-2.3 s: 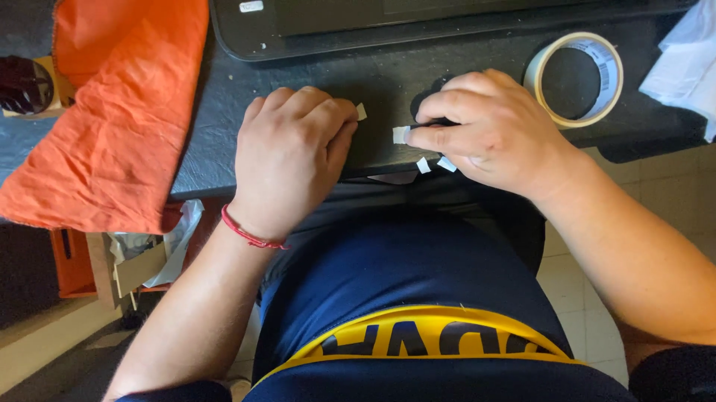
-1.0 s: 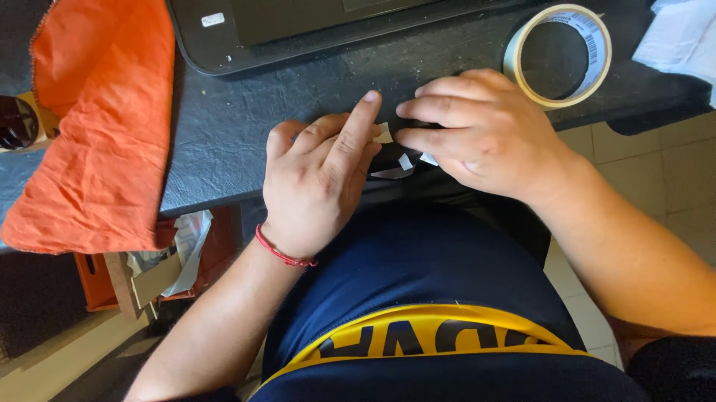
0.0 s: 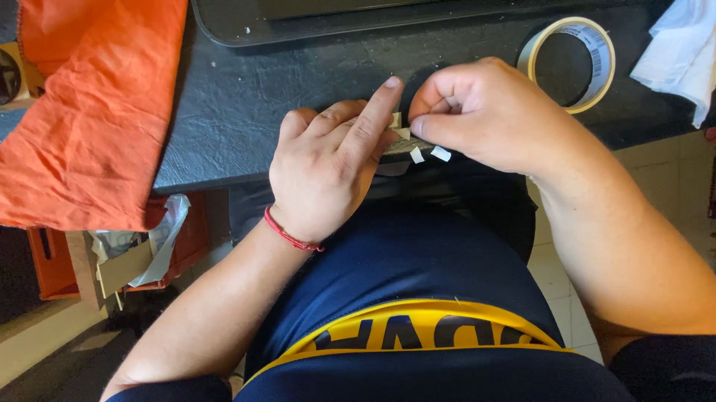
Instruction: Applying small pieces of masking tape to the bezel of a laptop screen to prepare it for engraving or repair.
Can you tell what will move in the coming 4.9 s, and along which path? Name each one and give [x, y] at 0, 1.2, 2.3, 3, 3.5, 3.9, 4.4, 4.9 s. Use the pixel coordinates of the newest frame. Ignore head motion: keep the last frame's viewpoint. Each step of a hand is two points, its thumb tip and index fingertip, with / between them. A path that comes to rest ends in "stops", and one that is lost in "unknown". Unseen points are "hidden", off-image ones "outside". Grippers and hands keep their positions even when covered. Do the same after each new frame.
small piece of masking tape: [403, 133] [400, 126] [390, 123] stops
small piece of masking tape: [396, 119] [386, 132] [383, 124] [382, 125] [382, 123] [381, 122] [381, 123] hidden
left hand: [388, 125]/[390, 85] [366, 130]/[375, 65] [379, 161]/[376, 129] stops
right hand: [416, 127]/[416, 129] [411, 116]/[422, 124] [413, 113]/[423, 115] [414, 111]/[421, 116] [414, 110]/[421, 114] [412, 109]/[420, 113] [414, 108]/[419, 113] [410, 111]/[411, 113]

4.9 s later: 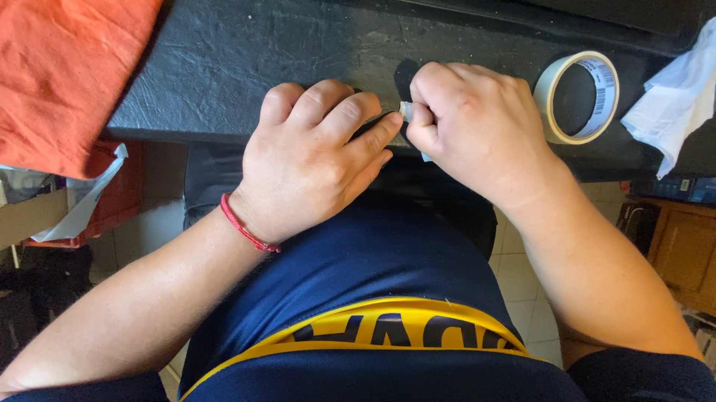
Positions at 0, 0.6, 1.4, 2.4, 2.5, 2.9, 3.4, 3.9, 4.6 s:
small piece of masking tape: [406, 112] [405, 108] [410, 117] [442, 88] [480, 46] [510, 32] [490, 69] [489, 79] [477, 80]
left hand: [392, 149]/[398, 117] [397, 151]/[395, 114] [403, 142]/[403, 116] [434, 88]/[433, 102] [462, 39]/[458, 63] [506, 22]/[506, 39] [494, 62]/[493, 81] [494, 75]/[492, 90] [481, 50]/[473, 81]
right hand: [430, 103]/[433, 107] [421, 111]/[431, 86] [421, 113]/[427, 116] [463, 89]/[467, 95] [498, 39]/[520, 22] [514, 30]/[508, 39] [490, 72]/[492, 69] [484, 74]/[490, 76] [480, 77]/[478, 86]

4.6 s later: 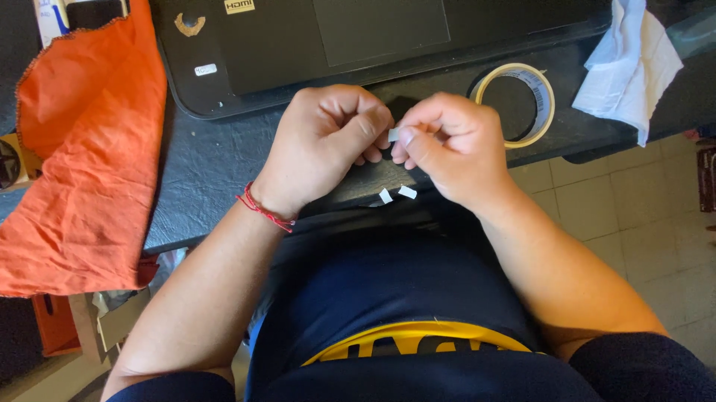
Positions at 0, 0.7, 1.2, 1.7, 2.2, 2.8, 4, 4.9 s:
small piece of masking tape: [394, 135] [391, 139] [395, 130] [394, 131] [400, 130] [404, 127] [402, 132] [403, 115]
left hand: [382, 116]/[386, 140] [388, 126]/[387, 149] [387, 126]/[386, 148] [379, 116]/[381, 139] [393, 132]/[401, 125] [397, 136]/[398, 133] [392, 135]/[394, 137] [388, 131]/[385, 105]

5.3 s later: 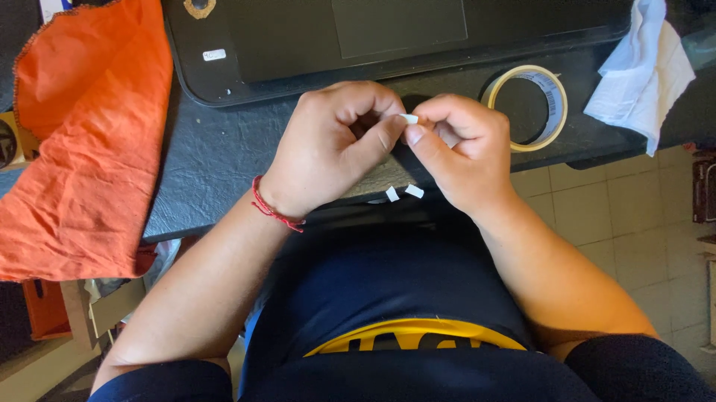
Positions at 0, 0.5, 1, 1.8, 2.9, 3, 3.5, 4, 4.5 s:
small piece of masking tape: [408, 118] [410, 118] [433, 124] [408, 124] [409, 132] [410, 131] [419, 114] [416, 113] [414, 120]
left hand: [398, 116]/[397, 134] [382, 90]/[392, 124] [388, 136]/[386, 146] [400, 109]/[393, 127] [413, 120]/[404, 89] [412, 119]/[405, 86] [423, 128]/[418, 138] [410, 119]/[409, 135] [410, 122]/[398, 142]
right hand: [408, 124]/[411, 129] [411, 119]/[411, 127] [432, 129]/[408, 127] [428, 112]/[409, 118] [413, 120]/[416, 121] [415, 118]/[418, 122] [433, 114]/[432, 111] [425, 114]/[428, 118] [432, 117]/[423, 114]

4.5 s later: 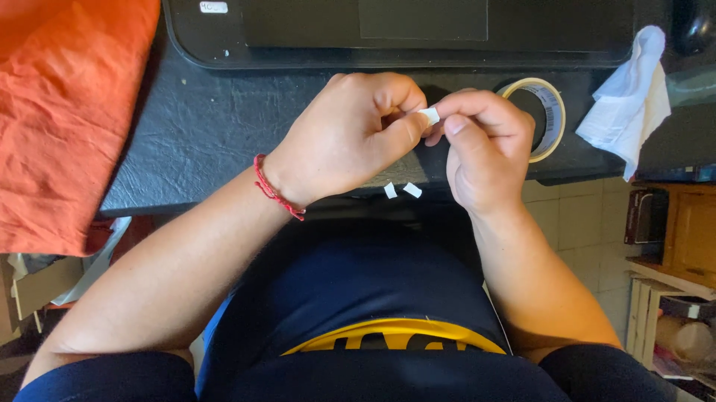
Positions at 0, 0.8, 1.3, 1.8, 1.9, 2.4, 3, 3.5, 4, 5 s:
left hand: [428, 116]/[412, 136] [403, 136]/[419, 98] [419, 117]/[424, 121] [407, 123]/[408, 130] [405, 125]/[405, 132] [410, 111]/[396, 98] [421, 114]/[408, 130] [412, 117]/[421, 136] [426, 112]/[425, 123] [419, 109]/[423, 128]
right hand: [447, 115]/[436, 111] [443, 111]/[443, 114] [447, 113]/[447, 118] [436, 123]/[437, 128] [434, 124]/[436, 132] [440, 110]/[437, 122] [437, 117]/[436, 131] [435, 114]/[436, 120] [432, 117]/[438, 102] [420, 136]/[434, 119]

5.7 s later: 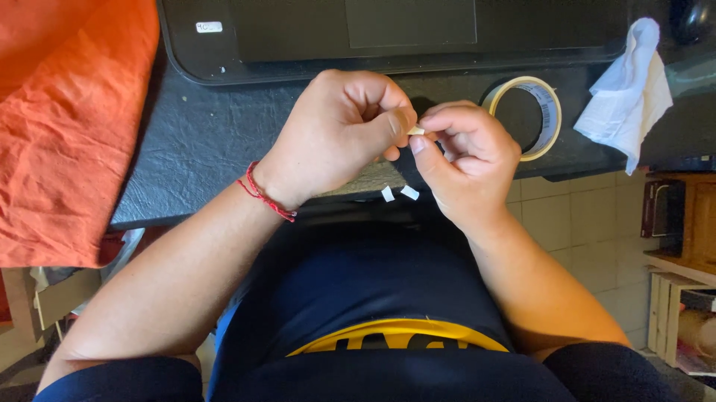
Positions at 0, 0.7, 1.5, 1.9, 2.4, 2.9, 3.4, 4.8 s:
left hand: [403, 120]/[411, 137] [403, 125]/[406, 138] [400, 134]/[398, 135] [399, 138]/[397, 143] [422, 128]/[408, 142] [415, 127]/[401, 136] [414, 113]/[399, 132] [416, 120]/[405, 131]
right hand: [415, 133]/[426, 125] [415, 134]/[425, 130] [412, 139]/[437, 110] [410, 139]/[450, 104] [410, 136]/[450, 95] [412, 138]/[448, 98] [428, 130]/[437, 100] [429, 120]/[422, 137]

